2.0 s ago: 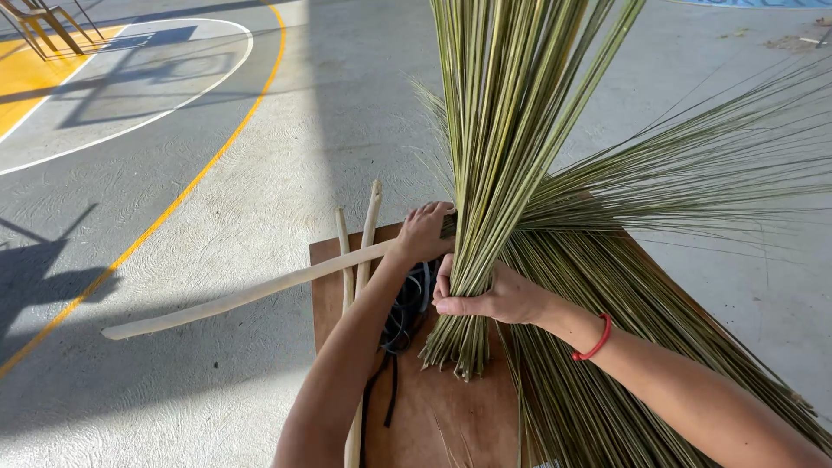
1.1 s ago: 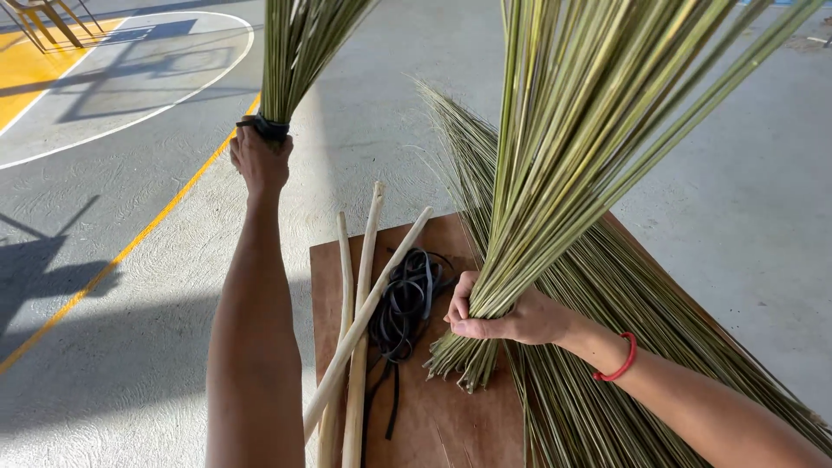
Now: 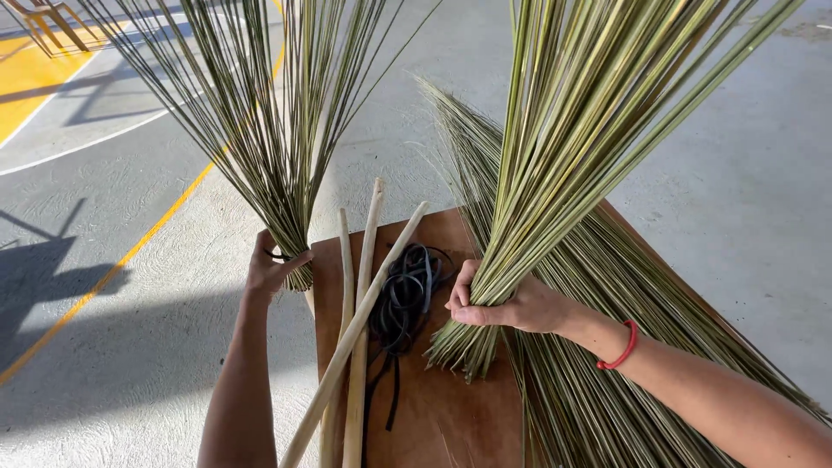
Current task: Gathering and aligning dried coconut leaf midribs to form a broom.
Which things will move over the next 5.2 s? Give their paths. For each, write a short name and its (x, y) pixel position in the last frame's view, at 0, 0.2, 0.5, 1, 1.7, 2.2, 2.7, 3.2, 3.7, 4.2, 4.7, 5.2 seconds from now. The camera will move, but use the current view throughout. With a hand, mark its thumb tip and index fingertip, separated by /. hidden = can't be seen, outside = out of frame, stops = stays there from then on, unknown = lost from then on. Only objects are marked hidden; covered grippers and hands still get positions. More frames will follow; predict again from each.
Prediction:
untied bundle of green midribs: (553, 169) (554, 168) (557, 167) (555, 166) (495, 170) (467, 154) (469, 152) (478, 144) (489, 155) (524, 154) (507, 151) (511, 159)
left hand: (312, 256)/(282, 228) (312, 249)/(289, 225) (311, 239)/(290, 227) (322, 254)/(276, 219) (431, 294)/(415, 191) (506, 254)/(493, 267) (508, 254)/(492, 263) (518, 248)/(492, 263) (512, 264)/(510, 241) (527, 300)/(512, 285) (515, 332)/(497, 285) (508, 333)/(503, 305)
right hand: (462, 319)/(468, 309) (461, 319)/(470, 308) (462, 319)/(472, 309) (461, 318)/(469, 307) (442, 325)/(444, 315) (480, 272)/(500, 269) (527, 216)/(530, 230) (754, 19)/(703, 67) (546, 169)/(513, 161) (464, 205)/(468, 198) (462, 205)/(454, 185) (456, 248)/(449, 217)

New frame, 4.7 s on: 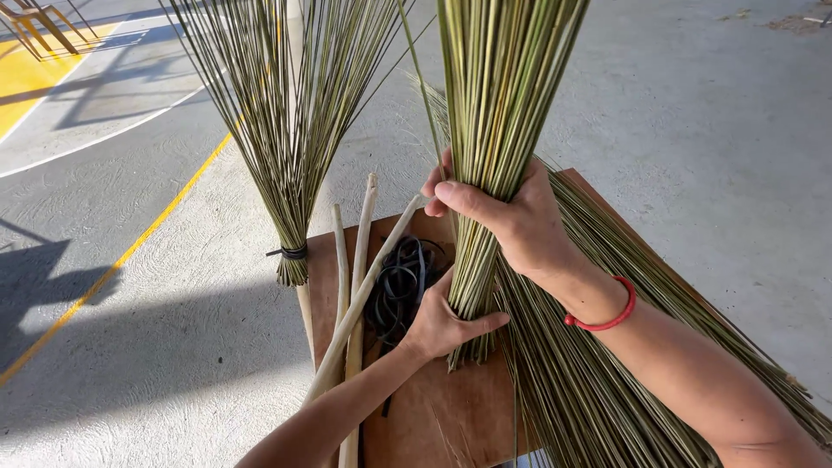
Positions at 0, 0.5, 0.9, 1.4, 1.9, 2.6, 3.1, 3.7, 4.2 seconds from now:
untied bundle of green midribs: (491, 146) (497, 154) (523, 149) (682, 120) (676, 162) (644, 147) (630, 143) (529, 147) (520, 151)
left hand: (505, 322)/(488, 278) (499, 325)/(493, 297) (516, 333)/(504, 312) (534, 297)/(533, 250) (541, 289)/(520, 259) (518, 315)/(481, 240) (522, 320)/(494, 262) (489, 271)/(479, 262) (486, 276)/(479, 266)
right hand: (446, 196)/(439, 177) (443, 239)/(437, 210) (463, 224)/(464, 218) (632, 121)/(631, 131) (531, 235)/(535, 230) (522, 196)/(528, 207) (510, 212)/(519, 223) (505, 249)/(516, 255) (513, 251)/(530, 261)

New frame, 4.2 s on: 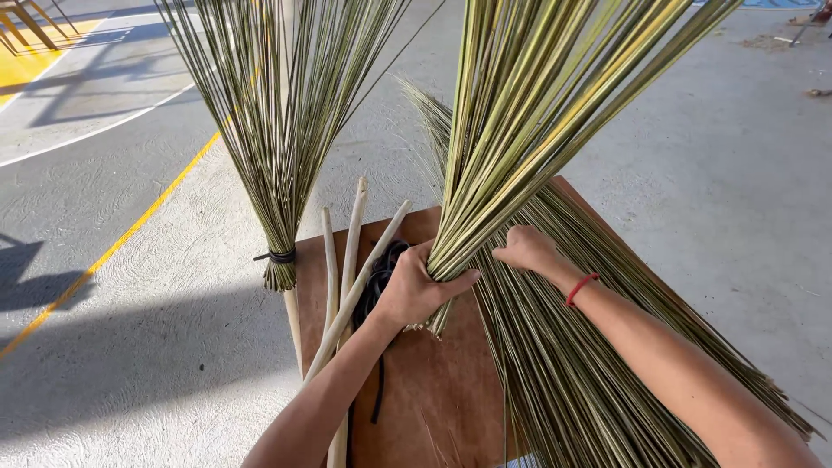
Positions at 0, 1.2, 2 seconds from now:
untied bundle of green midribs: (510, 149) (492, 143) (481, 166)
left hand: (475, 273)/(468, 263) (475, 271)/(459, 271) (465, 305)/(462, 297)
right hand: (500, 250)/(517, 260) (775, 41)/(758, 62) (560, 177)/(544, 130)

